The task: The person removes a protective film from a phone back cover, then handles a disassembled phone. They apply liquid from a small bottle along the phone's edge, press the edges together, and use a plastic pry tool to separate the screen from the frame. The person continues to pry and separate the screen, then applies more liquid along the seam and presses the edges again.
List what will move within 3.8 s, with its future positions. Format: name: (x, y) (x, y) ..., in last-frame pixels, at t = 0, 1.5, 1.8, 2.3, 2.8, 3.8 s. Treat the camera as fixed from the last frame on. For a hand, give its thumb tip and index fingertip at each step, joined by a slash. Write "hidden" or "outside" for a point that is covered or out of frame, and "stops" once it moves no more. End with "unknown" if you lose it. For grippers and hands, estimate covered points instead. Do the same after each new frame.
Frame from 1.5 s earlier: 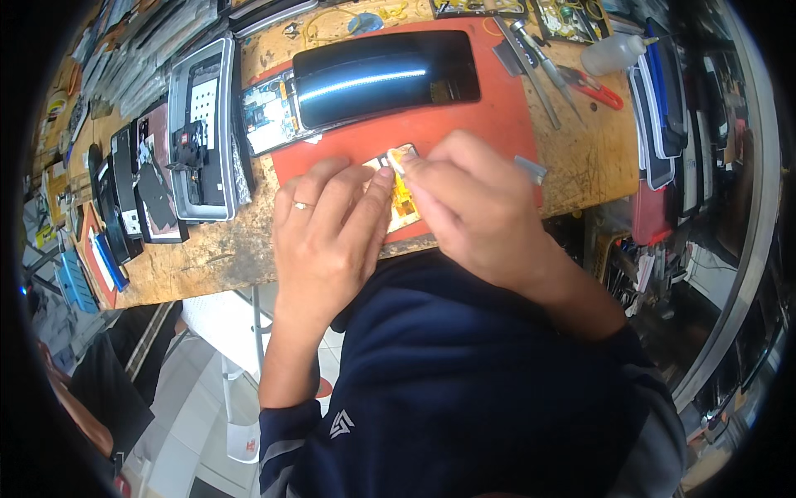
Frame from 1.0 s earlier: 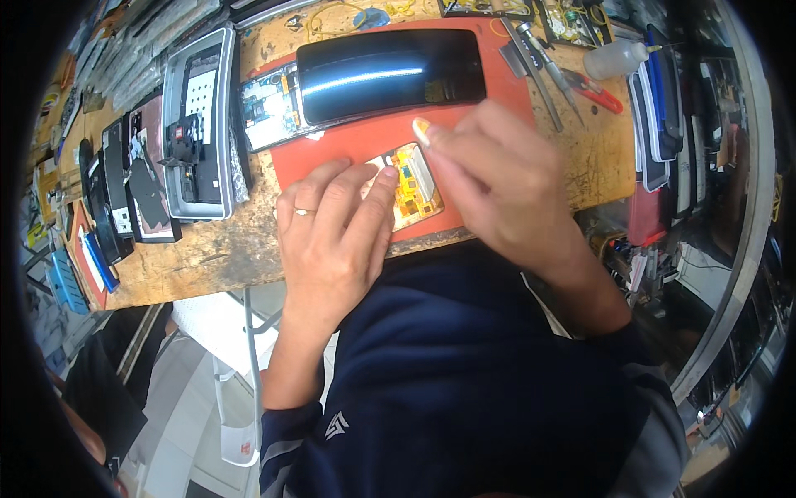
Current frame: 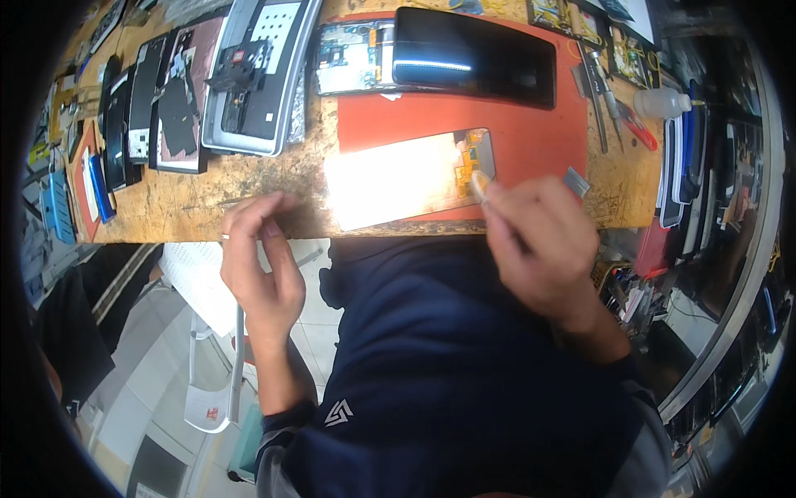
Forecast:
copper-backed phone display panel: (410, 178) (386, 181) (359, 193) (419, 174) (423, 167) (422, 176)
small crumpled yellowish wad: (480, 184) (349, 120) (403, 120) (495, 128) (490, 116) (490, 193)
left hand: (273, 224)/(276, 193) (399, 261)/(410, 225) (394, 268)/(405, 233) (399, 231)/(422, 199) (436, 210)/(452, 174) (406, 221)/(403, 145)
right hand: (494, 209)/(495, 188) (376, 183)/(366, 165) (367, 205)/(354, 182) (505, 150)/(505, 142) (506, 147)/(512, 141) (496, 216)/(499, 192)

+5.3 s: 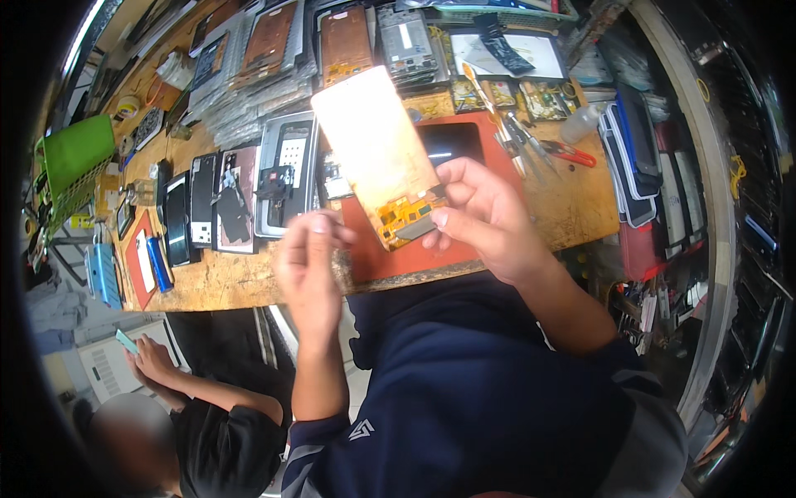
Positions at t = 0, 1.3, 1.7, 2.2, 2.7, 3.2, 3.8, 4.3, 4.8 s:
copper-backed phone display panel: (379, 158) (390, 169) (389, 177) (183, 311) (158, 313) (94, 265) (124, 272) (117, 266) (131, 252)
small crumpled yellowish wad: (342, 268) hidden (333, 216) hidden hidden hidden hidden hidden hidden
left hand: (319, 216)/(325, 206) (368, 222)/(379, 228) (339, 228)/(334, 207) (279, 264)/(284, 250) (176, 312)/(179, 306) (106, 275)/(109, 263) (114, 277)/(117, 265) (125, 268)/(127, 261) (150, 242)/(148, 239)
right hand: (432, 215)/(422, 185) (446, 176)/(428, 151) (444, 173)/(429, 156) (388, 237)/(377, 233) (342, 361)/(265, 313) unknown

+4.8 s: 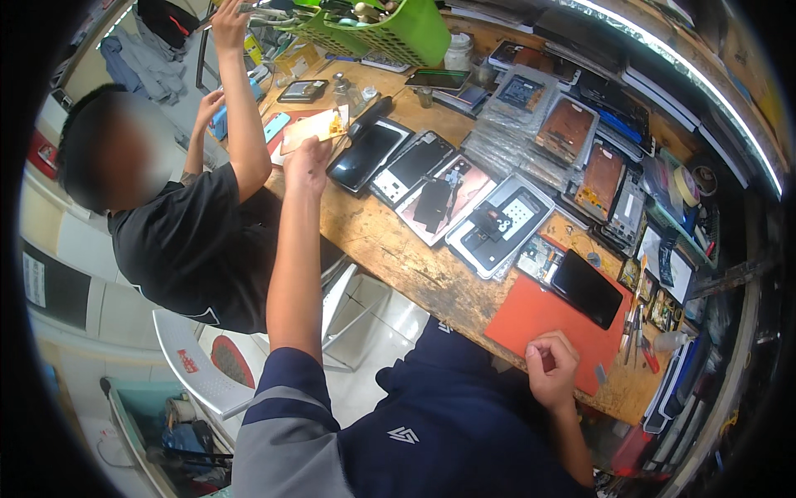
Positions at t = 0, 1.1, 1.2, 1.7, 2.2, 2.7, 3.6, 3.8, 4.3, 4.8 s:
copper-backed phone display panel: (313, 129) (309, 144) hidden hidden hidden hidden (393, 110) hidden hidden hidden
blue-framed phone with black screen: hidden hidden hidden hidden (278, 156) (519, 282) (588, 323) (594, 323) (592, 314) (598, 313)
left hand: (314, 136)/(312, 132) (305, 146)/(307, 140) (295, 147)/(300, 137) (284, 147)/(285, 141) (284, 145)/(283, 143) (518, 303)/(524, 278) (565, 305)/(564, 279) (562, 306)/(564, 270) (545, 324)/(539, 296) (552, 344)/(563, 316)
right hand: (530, 349)/(531, 351) (524, 349)/(527, 350) (523, 349)/(527, 351) (523, 348)/(526, 350) (520, 348)/(524, 350) (531, 338)/(565, 295) (614, 343)/(579, 323) (614, 356)/(591, 326) (609, 329)/(602, 311) (594, 337)/(607, 308)

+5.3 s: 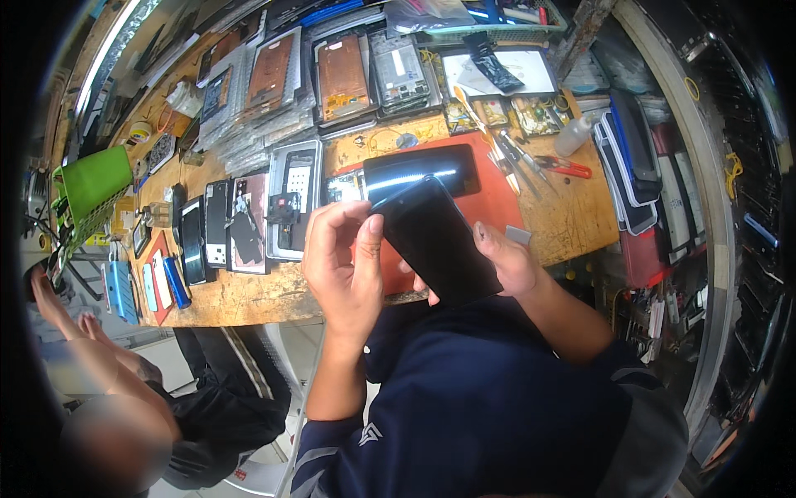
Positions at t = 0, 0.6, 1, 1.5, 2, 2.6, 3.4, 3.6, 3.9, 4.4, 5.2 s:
blue-framed phone with black screen: (439, 242) (429, 249) (414, 255) (425, 253) (414, 255) (414, 255) (414, 255) (414, 255) (414, 255) (417, 253) (421, 261)
clear needle-tip squeeze bottle: (572, 136) (572, 136) (572, 136) (572, 136) (572, 136) (569, 135) (402, 132) (385, 129) stops
small gray rectangular blade: (519, 235) (518, 234) (537, 211) stops
long flat dark metal tool: hidden (516, 172) (516, 172) (518, 170) (386, 303) (296, 331) (242, 344) (243, 371) hidden hidden hidden
left hand: (372, 221)/(357, 201) (418, 258)/(452, 228) (404, 251)/(404, 228) (419, 242)/(415, 219) (365, 321)/(365, 319) (238, 250)/(242, 247) (242, 353)/(241, 350) (211, 338)/(216, 326) (180, 290)/(183, 275) (401, 281)/(383, 228) (419, 287)/(401, 242)
right hand: (476, 220)/(416, 257) (517, 234)/(523, 225) (552, 198)/(561, 183) (531, 211)/(527, 198) (413, 301)/(408, 294) (563, 139)/(578, 117) (403, 144)/(403, 110) (422, 102)/(428, 78) unknown

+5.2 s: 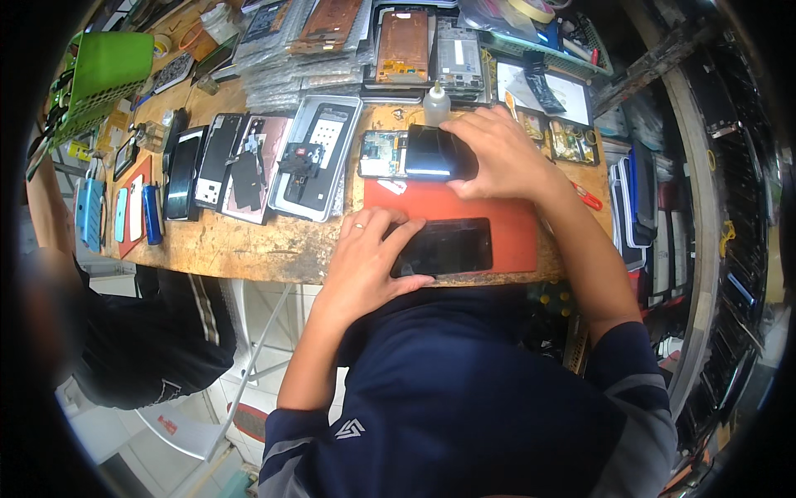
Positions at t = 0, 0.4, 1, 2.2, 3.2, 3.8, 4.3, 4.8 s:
blue-framed phone with black screen: (433, 248) (436, 249) (436, 249) (449, 253) (448, 251) (446, 252) (435, 241) (442, 228)
thin clear plastic pry piece: (393, 187) (385, 173) (411, 212) (438, 222) (431, 219) (428, 217) (433, 207) (444, 204)
left hand: (421, 274)/(415, 225) (385, 206)/(391, 191) (399, 205)/(403, 194) (414, 230)/(421, 221) (413, 224)/(415, 217) (410, 228)/(409, 213) (399, 271)/(409, 203) (406, 246)/(415, 200)
right hand: (456, 187)/(444, 129) (455, 181)/(448, 122) (449, 207)/(453, 170) (455, 229)/(456, 220) (447, 224)/(448, 215) (441, 222)/(442, 215) (445, 210)/(446, 203) (450, 206)/(455, 201)

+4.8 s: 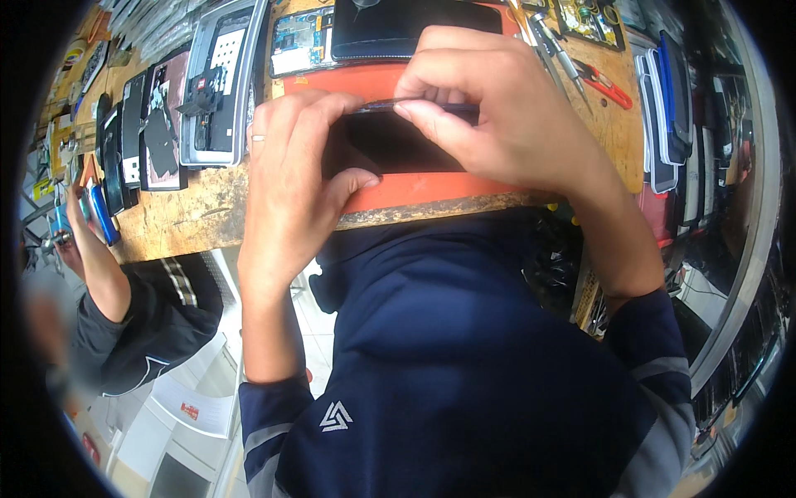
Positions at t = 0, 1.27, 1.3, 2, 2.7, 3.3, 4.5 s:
blue-framed phone with black screen: (400, 139) (397, 163) (396, 163) (374, 155) (395, 129) (386, 133) (409, 146)
thin clear plastic pry piece: (398, 102) hidden hidden hidden (429, 74) (401, 95) (398, 101)
left hand: (360, 169)/(354, 103) (383, 163)/(369, 151) (384, 163)/(369, 151) (357, 172)/(296, 116) (289, 154)/(282, 94) (276, 110)/(278, 73) (389, 186)/(357, 106)
right hand: (410, 103)/(416, 95) (428, 174)/(419, 150) (427, 173)/(420, 148) (430, 152)/(427, 144) (438, 99)/(426, 88) (409, 102)/(388, 104) outside

